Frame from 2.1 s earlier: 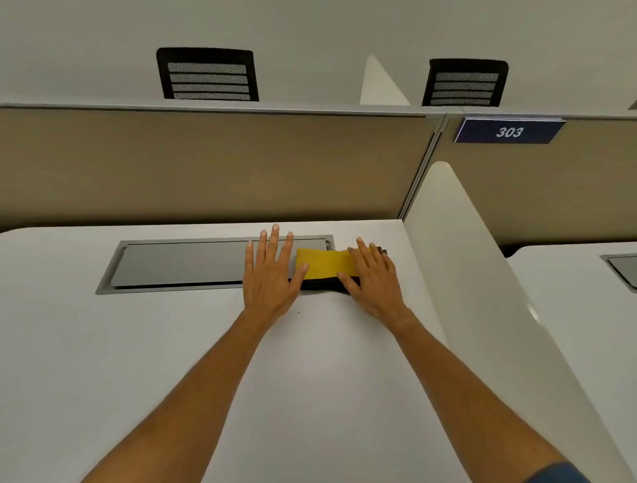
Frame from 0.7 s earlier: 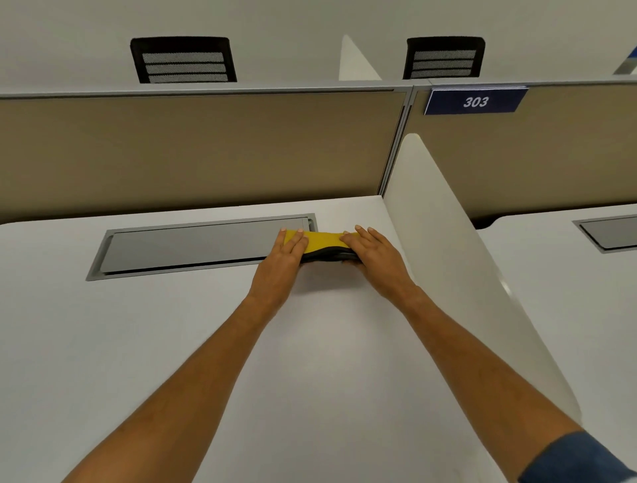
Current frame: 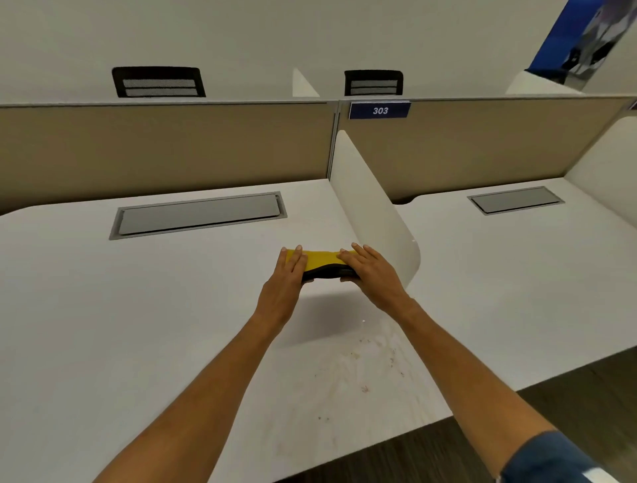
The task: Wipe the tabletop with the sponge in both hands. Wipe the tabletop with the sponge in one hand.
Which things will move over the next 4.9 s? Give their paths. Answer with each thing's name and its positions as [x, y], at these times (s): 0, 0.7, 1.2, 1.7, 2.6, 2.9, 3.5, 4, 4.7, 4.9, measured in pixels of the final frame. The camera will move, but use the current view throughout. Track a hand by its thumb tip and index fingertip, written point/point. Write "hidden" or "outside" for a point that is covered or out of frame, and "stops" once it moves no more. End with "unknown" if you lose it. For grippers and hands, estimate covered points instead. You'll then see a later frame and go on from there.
yellow and black folded sponge cloth: [324, 264] [354, 315] [357, 324] [357, 323] [397, 362] [391, 380] [365, 392] [358, 399] [278, 421] [276, 404]
left hand: [301, 286]/[302, 252] [329, 333]/[332, 299] [313, 330]/[294, 299] [252, 332]/[234, 307] [241, 336]/[233, 309] [243, 337]/[234, 309] [242, 335]/[232, 308] [243, 335]/[232, 308] [234, 330]/[228, 307] [232, 330]/[227, 307]
right hand: [345, 278]/[342, 256] [375, 323]/[367, 302] [362, 346]/[354, 307] [347, 346]/[326, 323] [376, 368]/[372, 336] [366, 380]/[368, 347] [342, 394]/[351, 353] [337, 395]/[340, 357] [251, 423]/[252, 384] [257, 401]/[250, 366]

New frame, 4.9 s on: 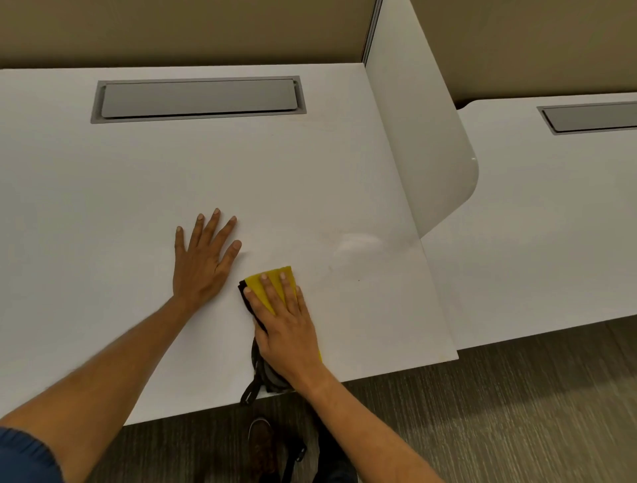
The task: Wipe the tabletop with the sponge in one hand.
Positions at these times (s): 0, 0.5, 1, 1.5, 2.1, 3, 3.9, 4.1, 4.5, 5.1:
yellow and black folded sponge cloth: [279, 325] [337, 266] [410, 294] [363, 351] [225, 362] [350, 273] [373, 347] [314, 367] [213, 399] [214, 335]
left hand: [233, 244]/[229, 218] [236, 246]/[229, 219] [238, 246]/[229, 219] [240, 246]/[230, 219] [203, 231]/[199, 208] [180, 247]/[164, 221] [183, 247]/[164, 221] [183, 247]/[164, 221] [181, 247]/[164, 222] [178, 245]/[164, 221]
right hand: [258, 319]/[252, 286] [328, 259]/[322, 232] [399, 283]/[399, 253] [343, 350]/[343, 312] [202, 362]/[186, 330] [341, 259]/[341, 232] [356, 335]/[361, 302] [294, 369]/[293, 330] [187, 409]/[175, 374] [201, 327]/[183, 297]

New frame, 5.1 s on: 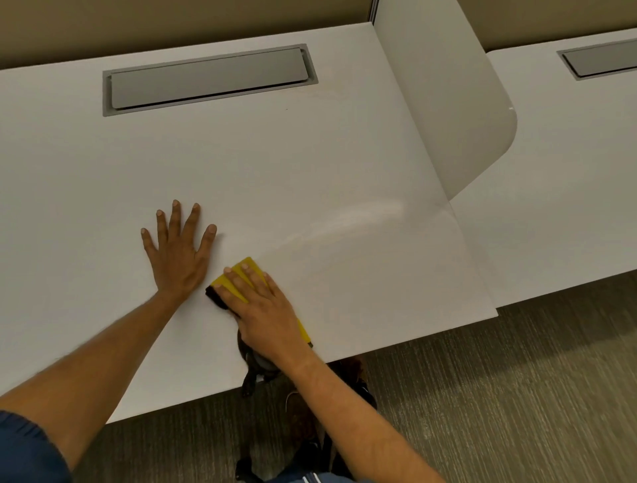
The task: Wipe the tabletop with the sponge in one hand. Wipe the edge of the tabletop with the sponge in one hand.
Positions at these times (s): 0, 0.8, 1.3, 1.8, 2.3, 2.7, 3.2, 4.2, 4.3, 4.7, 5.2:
yellow and black folded sponge cloth: [258, 313] [398, 246] [438, 251] [450, 276] [453, 282] [460, 284] [526, 295] [480, 244] [477, 246] [480, 261] [498, 306]
left hand: [211, 230]/[193, 207] [215, 231]/[196, 209] [215, 232]/[196, 210] [216, 233]/[194, 209] [246, 209]/[215, 200] [385, 179]/[365, 152] [383, 174]/[363, 150] [378, 172]/[361, 148] stops
right hand: [244, 307]/[224, 279] [390, 228]/[390, 205] [428, 232]/[431, 208] [440, 258]/[448, 231] [439, 261]/[447, 234] [450, 269]/[450, 240] [513, 269]/[516, 238] [473, 214]/[470, 192] [470, 218]/[468, 195] [472, 239]/[469, 213] [486, 285]/[482, 256]

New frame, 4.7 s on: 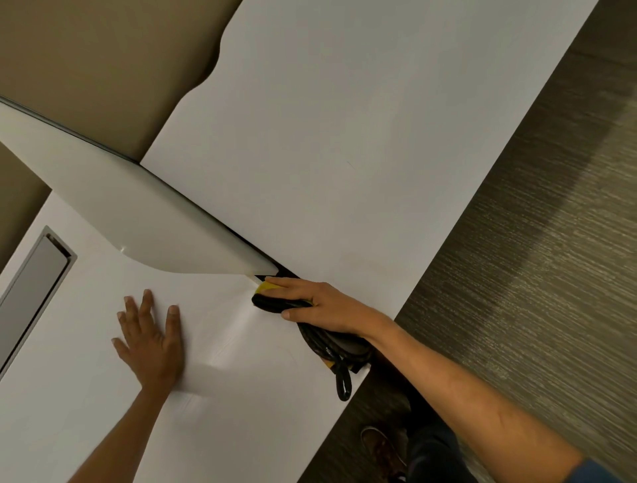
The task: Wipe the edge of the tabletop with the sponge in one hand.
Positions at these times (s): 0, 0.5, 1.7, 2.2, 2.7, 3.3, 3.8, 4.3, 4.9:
yellow and black folded sponge cloth: [314, 325] [360, 364] [420, 455] [341, 470] outside outside outside [226, 466] [242, 431]
left hand: [170, 310]/[146, 294] [171, 310]/[146, 296] [176, 311]/[149, 293] [184, 323]/[155, 294] [186, 322]/[158, 299] [182, 326]/[156, 297] [170, 328]/[157, 294] [166, 328]/[151, 294] [169, 323]/[151, 293]
right hand: [285, 312]/[264, 287] [333, 350]/[308, 322] [403, 414]/[405, 376] [341, 443]/[356, 403] outside/[311, 469] outside outside outside/[171, 461] [220, 432]/[193, 411]

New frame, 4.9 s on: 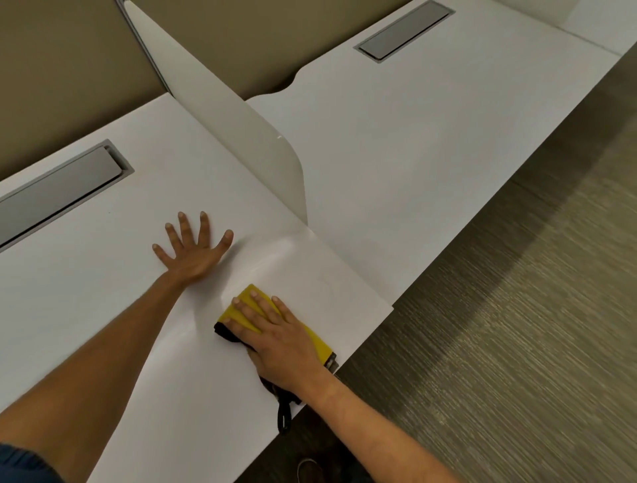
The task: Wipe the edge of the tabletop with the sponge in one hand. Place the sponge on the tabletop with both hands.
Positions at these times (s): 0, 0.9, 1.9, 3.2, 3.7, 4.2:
yellow and black folded sponge cloth: [273, 342] [378, 302] [333, 359] [128, 369] [82, 231] [89, 147]
left hand: [234, 234]/[206, 217] [235, 234]/[206, 216] [185, 329]/[191, 307] outside [2, 254]/[8, 269] [30, 155]/[47, 178]
right hand: [252, 338]/[233, 313] [375, 276]/[375, 252] [308, 349]/[292, 315] [209, 335]/[208, 328] [125, 172]/[144, 178] [110, 104]/[130, 119]

